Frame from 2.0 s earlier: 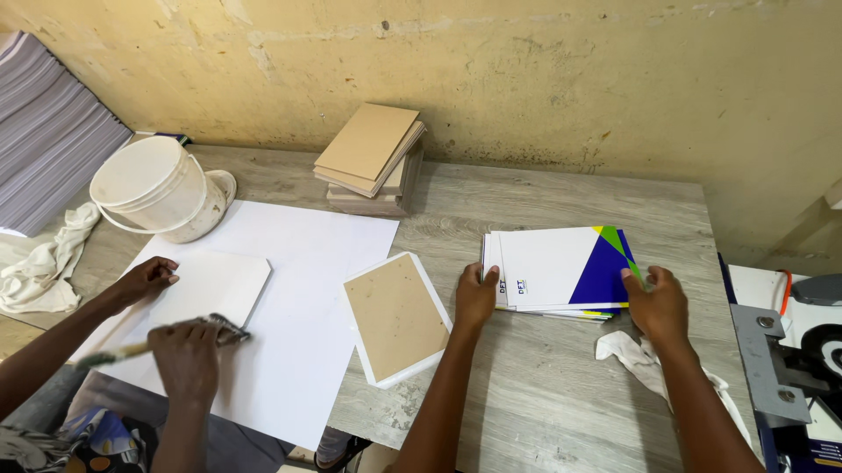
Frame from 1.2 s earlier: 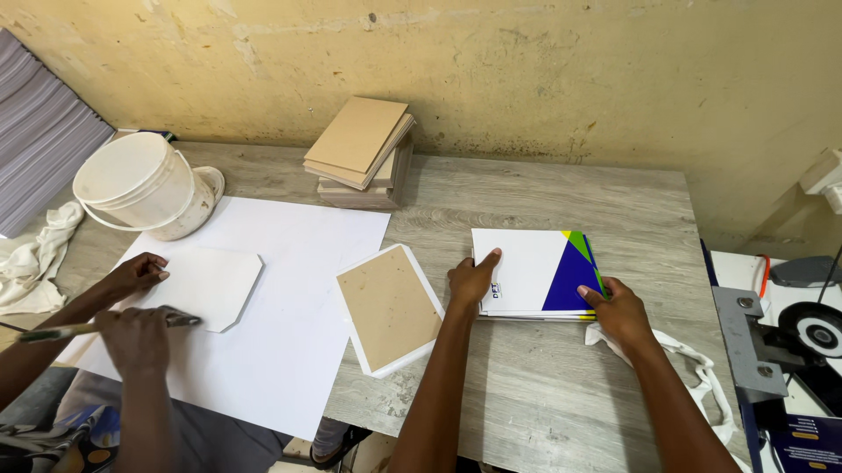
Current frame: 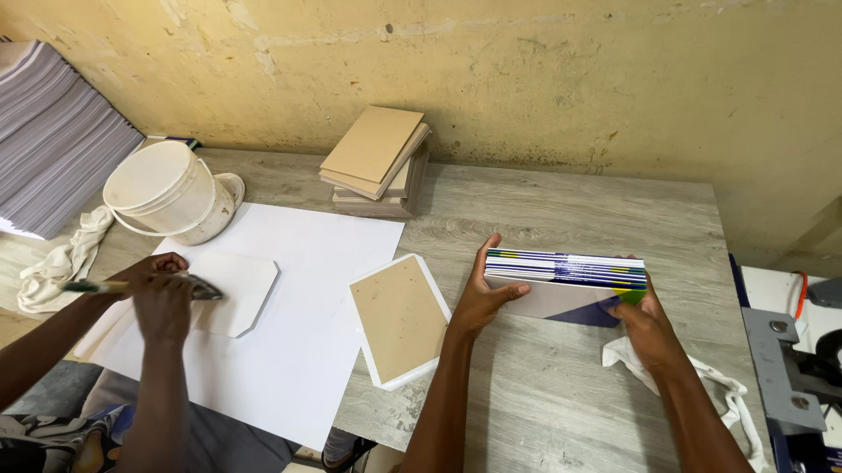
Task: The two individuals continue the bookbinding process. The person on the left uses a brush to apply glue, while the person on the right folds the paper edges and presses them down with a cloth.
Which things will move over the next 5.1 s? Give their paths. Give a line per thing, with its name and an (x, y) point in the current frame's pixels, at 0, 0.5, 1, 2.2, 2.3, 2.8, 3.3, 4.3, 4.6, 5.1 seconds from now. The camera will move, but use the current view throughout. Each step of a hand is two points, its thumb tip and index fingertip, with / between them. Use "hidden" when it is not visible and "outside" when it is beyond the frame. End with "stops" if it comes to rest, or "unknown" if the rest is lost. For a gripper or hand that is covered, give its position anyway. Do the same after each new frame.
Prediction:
stack of white, blue and green printed covers: (566, 285) (566, 278) (558, 257) stops
brown cover board with paper edges: (400, 321) (400, 321) (402, 316) (403, 294) (406, 296) outside (525, 469) (521, 433) stops
white cloth rag: (691, 385) (691, 385) (691, 385) (691, 385) (691, 385) (691, 385) (691, 385) (691, 385) (653, 393) (642, 379)
left hand: (528, 297)/(494, 242) (527, 291)/(502, 258) (445, 324)/(441, 312) (373, 309)/(374, 299) (384, 320)/(386, 308) (493, 453)/(510, 452) (471, 422)/(485, 411) (554, 431)/(569, 400) (554, 433)/(565, 407) (555, 437)/(558, 412)
right hand: (610, 325)/(625, 269) (594, 312)/(611, 288) (594, 282)/(598, 273) (638, 403)/(627, 405) (640, 410)/(629, 413) (536, 468)/(527, 420) (562, 467)/(564, 430) (597, 422)/(602, 399) (575, 387)/(560, 385) (575, 398)/(571, 405)

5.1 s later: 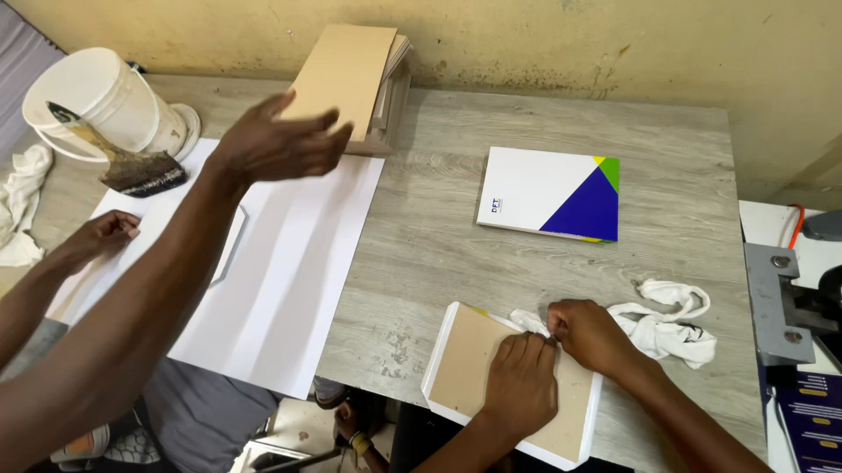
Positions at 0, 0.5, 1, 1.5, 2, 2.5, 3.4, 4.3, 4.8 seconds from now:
brown cover board with paper edges: (513, 384) (511, 388) (514, 387) (518, 385) (519, 385) (515, 387) (511, 382) (512, 409) (508, 368)
white cloth rag: (651, 331) (661, 335) (628, 326) (647, 337) (562, 311) (628, 338) (664, 338) stops
left hand: (547, 385)/(551, 361) (554, 382)/(541, 351) (552, 383)/(522, 351) (531, 373)/(503, 333) (509, 360)/(494, 350) (496, 364)/(491, 356) (504, 446)/(511, 455) (470, 378)/(474, 360) (475, 340)/(478, 309)
right hand: (568, 345)/(564, 352) (571, 350)/(565, 358) (550, 339)/(539, 346) (548, 338)/(547, 346) (454, 313)/(459, 315) (519, 338)/(526, 342) (593, 315)/(588, 305) (538, 390)/(532, 359) (563, 375)/(556, 340)

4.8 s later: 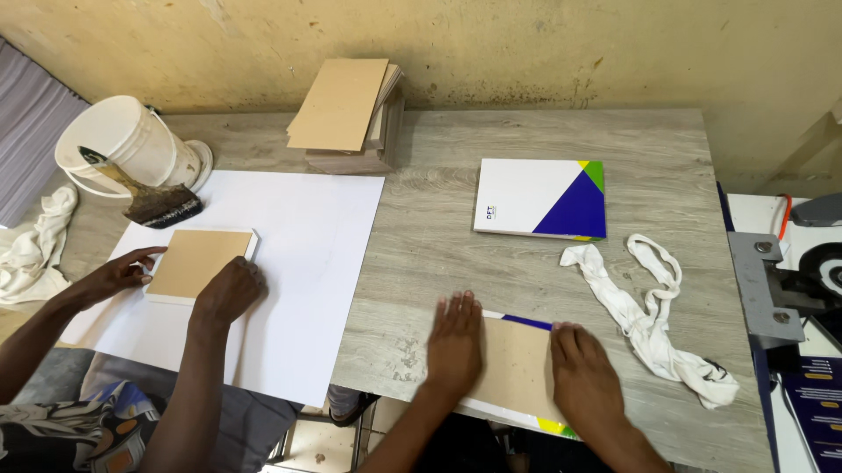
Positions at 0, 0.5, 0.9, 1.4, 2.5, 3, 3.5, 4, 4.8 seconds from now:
brown cover board with paper edges: (516, 368) (507, 375) (509, 378) (505, 375) (512, 372) (518, 379) (515, 376) (507, 372) (558, 409)
white cloth rag: (647, 323) (643, 318) (552, 291) (534, 286) (509, 267) (497, 265) (601, 283) (606, 290) (606, 290)
left hand: (481, 342)/(483, 312) (547, 379)/(552, 343) (543, 376)/(546, 359) (547, 368)/(525, 343) (520, 348)/(493, 328) (512, 345)/(496, 336) (482, 372)/(481, 357) (223, 287)/(228, 291) (365, 417)/(437, 391)
right hand: (568, 370)/(559, 337) (663, 381)/(655, 360) (586, 343)/(577, 359) (578, 343)/(569, 354) (477, 320)/(499, 319) (499, 310)/(501, 320) (657, 321)/(650, 316) (512, 329)/(509, 320) (510, 360)/(528, 381)

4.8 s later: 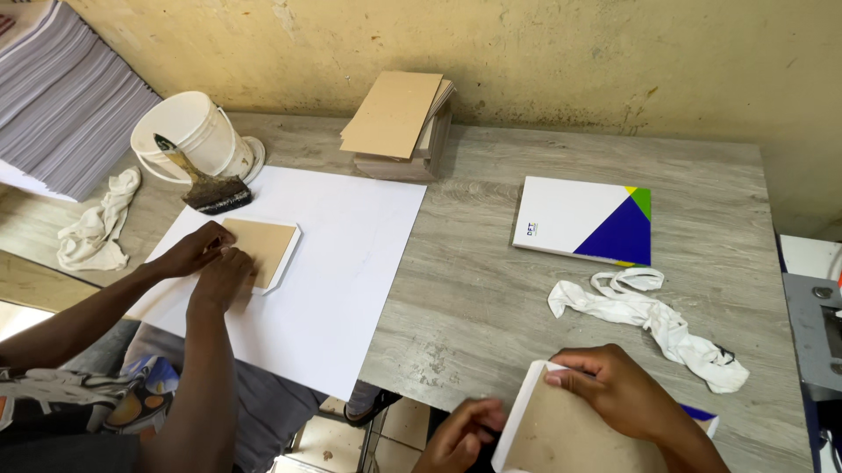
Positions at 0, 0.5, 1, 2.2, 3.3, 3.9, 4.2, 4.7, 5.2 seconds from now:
brown cover board with paper edges: (592, 436) outside (669, 466) (615, 470) (529, 433) (539, 457) (553, 459) (514, 464) (513, 461)
left hand: (395, 420)/(467, 402) (537, 436)/(540, 443) (554, 438)/(562, 433) (560, 439)/(576, 448) (480, 412)/(501, 382) (539, 436)/(537, 422) (542, 442)/(550, 430) (556, 417)/(547, 433) (520, 390)/(504, 414)
right hand: (547, 380)/(565, 403) (546, 448)/(559, 459) (560, 438)/(562, 445) (579, 455)/(631, 468) (608, 421)/(574, 392) (568, 414)/(560, 419) (585, 418)/(582, 421) (564, 423)/(557, 416) (571, 406)/(550, 398)

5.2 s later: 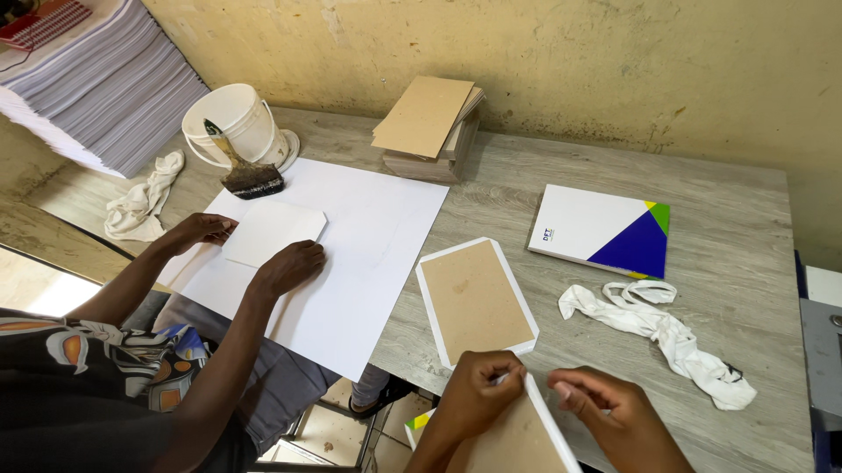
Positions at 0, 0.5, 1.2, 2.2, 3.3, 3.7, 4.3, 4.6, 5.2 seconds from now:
brown cover board with paper edges: (507, 441) (559, 411) (611, 423) (617, 423) (613, 410) (617, 425) (605, 418) (600, 415) (573, 461)
white cloth rag: (655, 328) (655, 328) (655, 328) (628, 315) (599, 320) (575, 316) (704, 327) (713, 332) (713, 332)
left hand: (520, 377)/(502, 397) (531, 330)/(514, 360) (586, 385)/(586, 344) (631, 397)/(625, 358) (599, 394)/(599, 377) (599, 398)/(599, 383) unknown
right hand: (568, 399)/(548, 392) (643, 391)/(622, 399) (671, 375)/(663, 367) (659, 359)/(657, 364) (636, 368)/(634, 373) (606, 364)/(611, 367) (775, 384)/(766, 376) (714, 396)/(722, 377) (573, 455)/(569, 459)

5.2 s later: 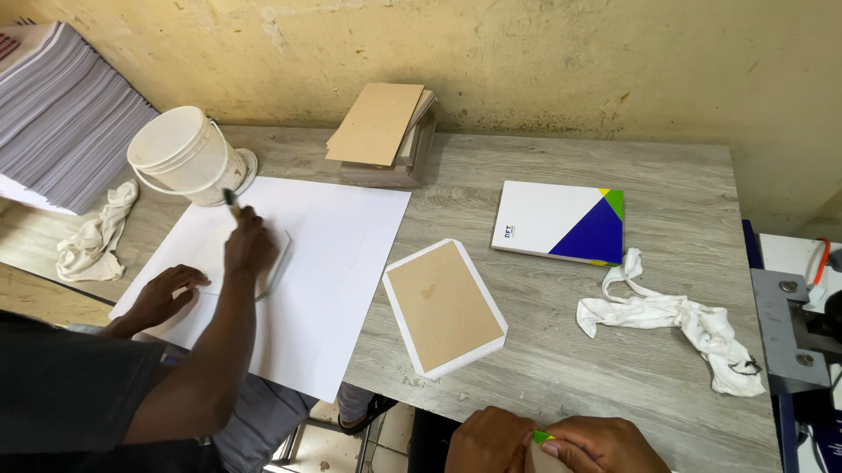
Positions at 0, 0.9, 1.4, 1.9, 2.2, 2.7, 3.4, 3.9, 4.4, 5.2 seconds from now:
brown cover board with paper edges: (549, 459) (578, 465) (553, 432) (568, 468) (559, 472) (539, 463) (577, 439) (594, 411) (591, 412) (591, 421)
white cloth rag: (668, 315) (668, 315) (668, 315) (668, 315) (668, 315) (668, 315) (668, 315) (668, 315) (668, 315) (565, 295)
left hand: (517, 439)/(531, 446) (542, 427)/(561, 453) (498, 412)/(512, 425) (568, 453)/(558, 452) (559, 460)/(568, 460) (525, 423)/(519, 444) (536, 385)/(513, 400) (583, 368)/(569, 326) (603, 404)/(601, 364) (577, 405)/(586, 393)
right hand: (549, 452)/(546, 455) (564, 447)/(597, 468) (650, 401)/(618, 394) (576, 453)/(582, 455) (580, 459)/(578, 458) (573, 442)/(559, 410) (634, 404)/(623, 417) (645, 391)/(635, 357) (668, 401)/(665, 378) (581, 360)/(574, 359)

